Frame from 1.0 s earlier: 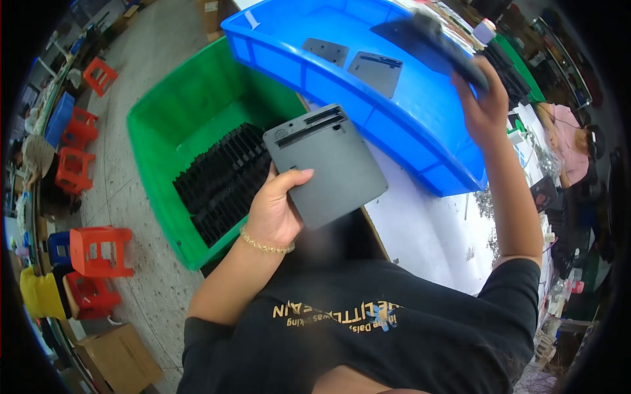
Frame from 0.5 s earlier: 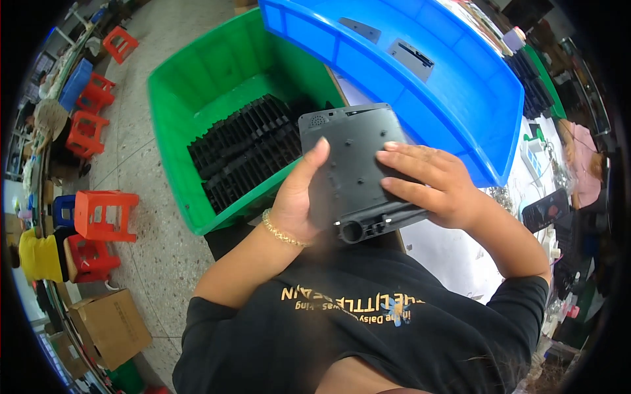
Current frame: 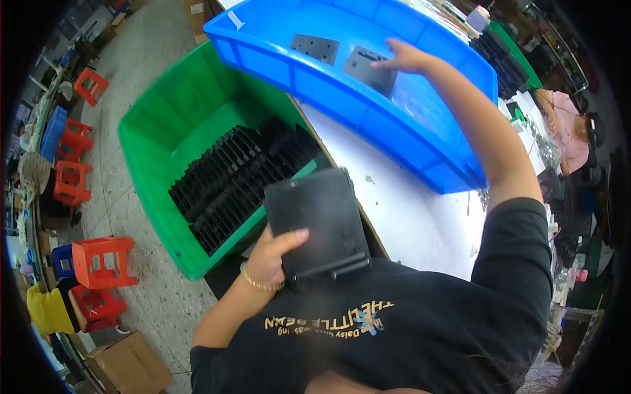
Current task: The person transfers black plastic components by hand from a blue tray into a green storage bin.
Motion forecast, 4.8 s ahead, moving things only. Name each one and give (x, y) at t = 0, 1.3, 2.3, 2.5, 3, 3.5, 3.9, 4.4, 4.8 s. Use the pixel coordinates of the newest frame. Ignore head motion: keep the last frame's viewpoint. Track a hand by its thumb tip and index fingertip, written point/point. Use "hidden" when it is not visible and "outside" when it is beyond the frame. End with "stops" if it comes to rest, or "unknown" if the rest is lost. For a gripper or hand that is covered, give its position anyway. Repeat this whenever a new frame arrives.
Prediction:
black plastic panel: (371, 71) (296, 230) (279, 170) (263, 204) (303, 280) (323, 318) (257, 180) (263, 116) (264, 128)
black plastic panel: (314, 49) (314, 49) (335, 48) (361, 71) hidden hidden hidden hidden hidden
left hand: (301, 232)/(304, 206) (262, 229)/(280, 204) (231, 195)/(251, 179) (225, 213)/(247, 194) (269, 292)/(264, 242) (305, 350)/(290, 301) (219, 211)/(207, 183) (164, 245)/(155, 237) (169, 244)/(158, 237)
right hand: (370, 67)/(380, 44) (305, 35)/(309, 18) (337, 25)/(340, 25) (359, 55)/(362, 55) (259, 245)/(226, 197) (295, 335)/(270, 284) (241, 212)/(245, 168) (268, 126)/(271, 103) (263, 140)/(270, 117)

